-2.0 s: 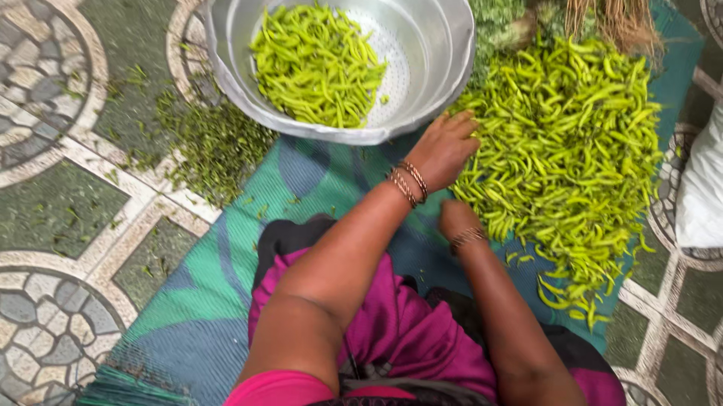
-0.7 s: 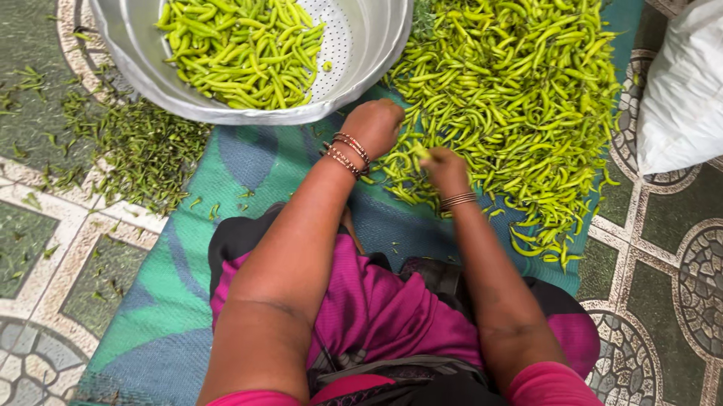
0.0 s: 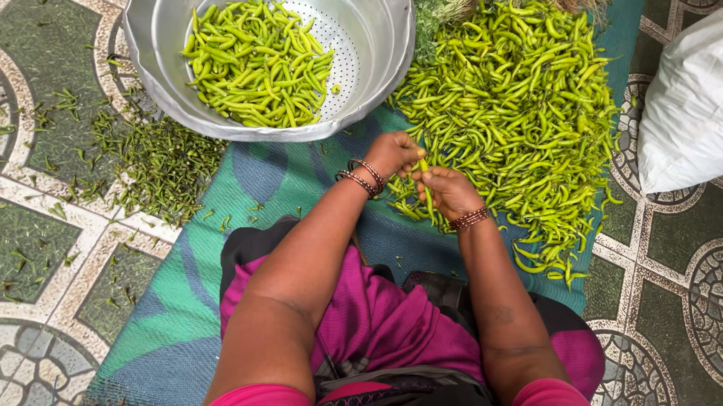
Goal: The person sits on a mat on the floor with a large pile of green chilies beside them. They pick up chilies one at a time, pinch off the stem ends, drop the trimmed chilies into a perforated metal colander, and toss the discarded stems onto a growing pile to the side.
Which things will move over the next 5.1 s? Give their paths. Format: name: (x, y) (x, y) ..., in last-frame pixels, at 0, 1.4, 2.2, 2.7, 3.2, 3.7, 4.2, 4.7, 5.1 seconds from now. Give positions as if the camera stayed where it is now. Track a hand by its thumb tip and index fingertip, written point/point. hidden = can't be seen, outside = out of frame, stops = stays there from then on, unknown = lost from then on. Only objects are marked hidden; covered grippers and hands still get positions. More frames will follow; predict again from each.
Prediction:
green chili: (427, 185) (428, 183) (347, 41) hidden hidden hidden hidden hidden hidden
small bunch of green chilies: hidden hidden hidden hidden (415, 153) (413, 167) (413, 170) (414, 172) (413, 163)
left hand: (424, 151)/(417, 156) (425, 182)/(420, 181) (356, 151)/(353, 143) (376, 158)/(372, 153) (421, 151)/(414, 151) (416, 167)/(412, 173) (385, 141)/(385, 144) (415, 166)/(404, 160) (411, 149)/(409, 153)
right hand: (424, 174)/(414, 177) (426, 165)/(420, 158) (430, 37)/(437, 35) (408, 177)/(407, 170) (408, 161)/(421, 162) (412, 174)/(417, 166) (393, 193)/(398, 183) (411, 176)/(419, 169) (412, 164)/(418, 158)

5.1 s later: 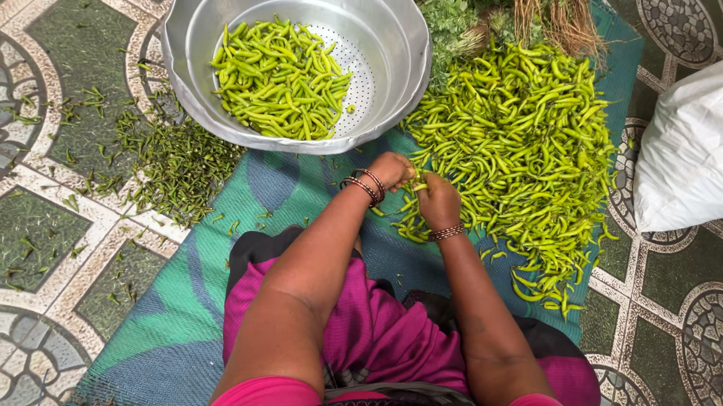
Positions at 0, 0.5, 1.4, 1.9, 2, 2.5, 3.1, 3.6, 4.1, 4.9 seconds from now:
small bunch of green chilies: (418, 185) (415, 191) (422, 184) (421, 191) (424, 190) (424, 184) (430, 189) (487, 178) hidden hidden
left hand: (417, 171)/(414, 175) (413, 183)/(413, 178) (429, 175)/(424, 174) (420, 184)/(417, 180) (420, 189)/(418, 181) (406, 144)/(407, 149) (425, 168)/(421, 171) (429, 175)/(424, 177) (201, 112)/(194, 105) (418, 224)/(426, 217)
right hand: (417, 186)/(423, 180) (416, 194)/(419, 188) (430, 189)/(430, 175) (426, 192)/(423, 183) (421, 195)/(419, 186) (417, 184)/(416, 182) (427, 192)/(428, 184) (484, 179)/(482, 175) (411, 105)/(416, 96) (437, 223)/(438, 217)

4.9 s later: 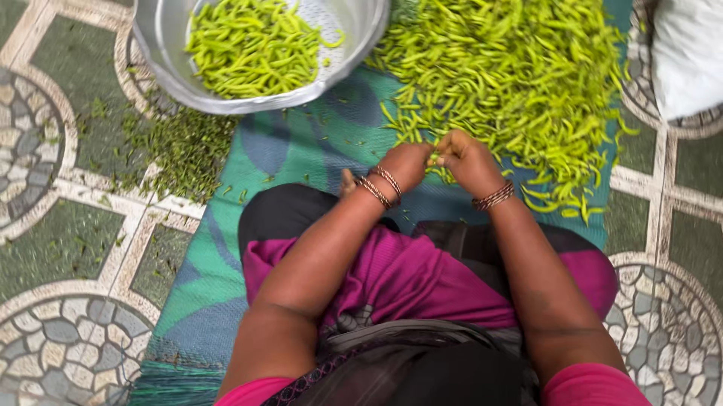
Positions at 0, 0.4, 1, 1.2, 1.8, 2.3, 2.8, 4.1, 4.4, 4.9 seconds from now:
handful of green chilies: (434, 159) (400, 145) (352, 124) (355, 140) (385, 171) (382, 169) (378, 168) (396, 166) (377, 178) (362, 138)
left hand: (422, 164)/(430, 156) (395, 185)/(395, 185) (356, 130)/(362, 123) (351, 134)/(358, 127) (393, 169)/(386, 164) (386, 155)/(381, 164) (388, 163)/(377, 167) (399, 161)/(390, 174) (393, 143)/(385, 161) (378, 137)/(376, 139)
right hand: (439, 157)/(438, 151) (410, 183)/(409, 179) (454, 169)/(456, 168) (401, 166)/(402, 160) (405, 156)/(409, 157) (418, 155)/(418, 157) (414, 176)/(412, 173) (403, 170)/(407, 174) (383, 176)/(383, 181) (405, 159)/(407, 158)

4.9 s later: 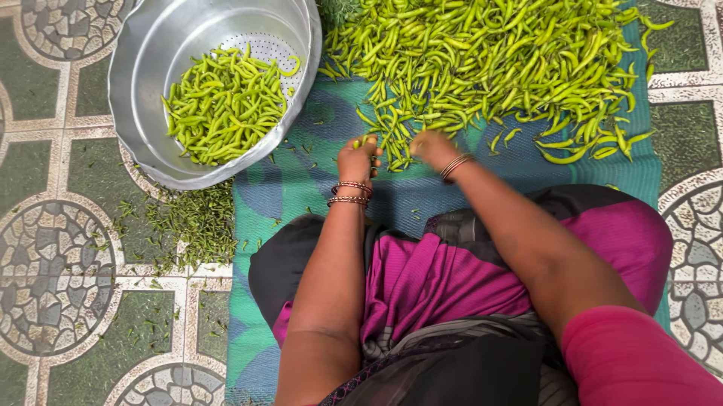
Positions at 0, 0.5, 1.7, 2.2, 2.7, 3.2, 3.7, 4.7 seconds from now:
handful of green chilies: (359, 143) (391, 155) (399, 158) (383, 141) (168, 111) hidden hidden hidden
left hand: (374, 137)/(373, 139) (401, 149)/(400, 149) (402, 151)/(400, 159) (392, 132)/(386, 132) (243, 118)/(192, 101) (388, 154)/(387, 153) (386, 156)/(379, 146) (395, 174)/(391, 165)
right hand: (409, 149)/(411, 146) (402, 155)/(409, 161) (411, 163)/(417, 167) (407, 142)/(413, 152) (370, 196)/(372, 195) (427, 168)/(430, 169) (420, 136)/(421, 142) (402, 164)/(408, 173)

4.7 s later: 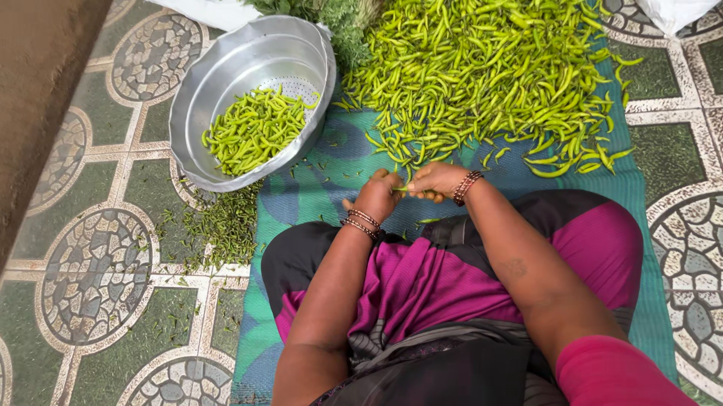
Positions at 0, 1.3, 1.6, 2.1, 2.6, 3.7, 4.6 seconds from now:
green chili: (403, 188) (333, 119) hidden hidden hidden hidden hidden
left hand: (402, 194)/(398, 185) (343, 134)/(327, 125) (367, 159)/(357, 153) (351, 158)/(347, 148) (387, 195)/(378, 187) (373, 174)/(376, 182) (381, 180)/(380, 182)
right hand: (408, 185)/(414, 194) (416, 187)/(424, 187) (449, 148)/(449, 153) (368, 181)/(367, 178) (457, 237)/(457, 232) (415, 217)/(415, 217) (425, 259)/(414, 254)

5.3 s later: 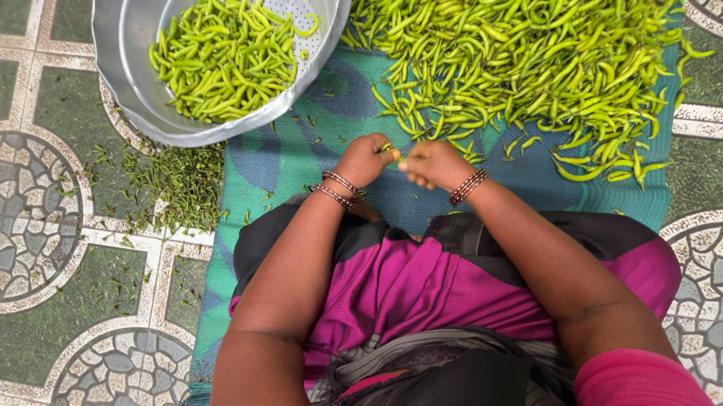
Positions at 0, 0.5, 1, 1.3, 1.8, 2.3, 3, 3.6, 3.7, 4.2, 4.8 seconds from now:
green chili: (392, 152) (379, 146) hidden hidden hidden hidden hidden hidden hidden hidden hidden
left hand: (397, 156)/(386, 156) (373, 136)/(371, 139) (241, 90)/(207, 70) (363, 110)/(359, 99) (410, 143)/(403, 142) (402, 130)/(402, 133) (395, 149)/(397, 151) (421, 143)/(416, 146) (421, 141)/(416, 144) (417, 139)/(415, 144) (429, 142)/(416, 145)
right hand: (403, 168)/(406, 170) (383, 193)/(389, 189) (409, 171)/(410, 169) (446, 153)/(449, 140) (412, 159)/(422, 151) (468, 111)/(467, 113) (442, 164)/(449, 156) (413, 155)/(416, 150) (416, 154)/(422, 150) (415, 158)/(417, 146) (424, 125)/(433, 132)

